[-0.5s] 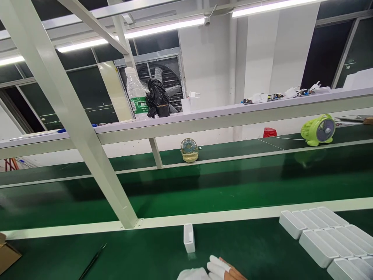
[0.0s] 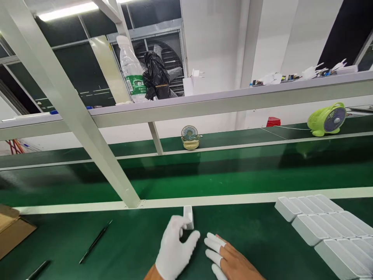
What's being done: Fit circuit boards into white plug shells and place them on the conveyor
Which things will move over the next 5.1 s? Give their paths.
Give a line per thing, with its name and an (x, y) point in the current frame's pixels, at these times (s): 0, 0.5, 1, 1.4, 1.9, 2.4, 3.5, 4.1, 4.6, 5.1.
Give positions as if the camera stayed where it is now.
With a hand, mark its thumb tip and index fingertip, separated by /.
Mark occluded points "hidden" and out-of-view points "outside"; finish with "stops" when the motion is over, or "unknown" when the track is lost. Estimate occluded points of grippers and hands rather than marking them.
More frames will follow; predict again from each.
empty white plug shell: (188, 217) (189, 216) (189, 218) (191, 224) (192, 224) (188, 219) (191, 219) (191, 221) (192, 224) (191, 224)
left hand: (192, 233)/(190, 228) (191, 222)/(185, 206) (192, 224)/(188, 210) (193, 230)/(193, 214) (192, 226)/(191, 209) (190, 225)/(187, 207) (191, 224)/(189, 208) (192, 228)/(190, 211) (196, 233)/(189, 213) (194, 230)/(192, 213)
right hand: (214, 265)/(208, 260) (222, 269)/(206, 255) (219, 268)/(206, 254) (218, 268)/(205, 255) (220, 268)/(206, 257) (221, 267)/(204, 255) (216, 267)/(206, 257) stops

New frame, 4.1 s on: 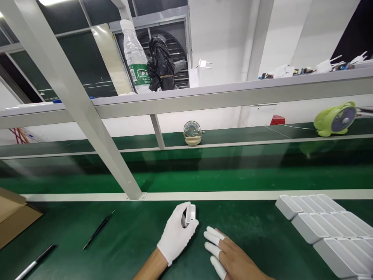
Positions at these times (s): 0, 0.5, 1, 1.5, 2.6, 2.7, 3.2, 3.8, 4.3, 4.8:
left hand: (192, 220)/(190, 204) (195, 225)/(189, 206) (194, 222)/(192, 206) (187, 214)/(187, 202) (187, 214)/(183, 202) (186, 215)/(183, 204) (213, 249)/(210, 264) (210, 249)/(202, 260) (207, 247)/(198, 258) (207, 248)/(198, 258)
right hand: (216, 257)/(206, 250) (215, 256)/(204, 246) (214, 256)/(204, 246) (217, 258)/(204, 247) (217, 258)/(205, 245) (216, 256)/(204, 244) (227, 258)/(205, 243) (226, 256)/(204, 239) (220, 255)/(203, 240) (222, 256)/(203, 240)

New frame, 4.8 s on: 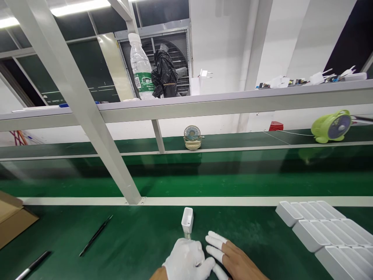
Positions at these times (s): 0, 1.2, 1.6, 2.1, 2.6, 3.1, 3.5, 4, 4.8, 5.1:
left hand: (208, 255)/(198, 266) (209, 254)/(199, 267) (211, 254)/(199, 267) (208, 254)/(199, 267) (208, 255)/(199, 267) (204, 255)/(198, 265) (203, 256)/(198, 265) (201, 244)/(199, 253) (192, 227)/(189, 234) (196, 227)/(189, 236)
right hand: (223, 265)/(204, 247) (221, 264)/(205, 249) (226, 264)/(205, 247) (226, 264)/(204, 245) (228, 265)/(205, 247) (221, 263)/(207, 250) (218, 263)/(209, 253) (216, 262)/(204, 243) (220, 269)/(208, 246) (219, 264)/(208, 242)

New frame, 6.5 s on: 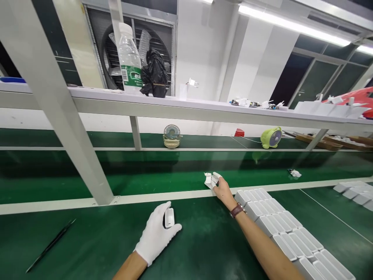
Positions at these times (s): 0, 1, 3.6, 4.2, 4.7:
circuit board with white plug cap: (294, 173) (294, 173) (240, 166) (200, 221) (198, 227)
white plug shell with pronged cap: (210, 180) (119, 183) (119, 183) (119, 183) hidden
left hand: (174, 223)/(169, 203) (177, 229)/(169, 202) (173, 218)/(169, 199) (177, 229)/(171, 203) (176, 230)/(170, 202)
right hand: (209, 181)/(211, 176) (200, 221)/(195, 208) (236, 166)/(237, 164) (206, 228)/(201, 224) (199, 228)/(193, 211)

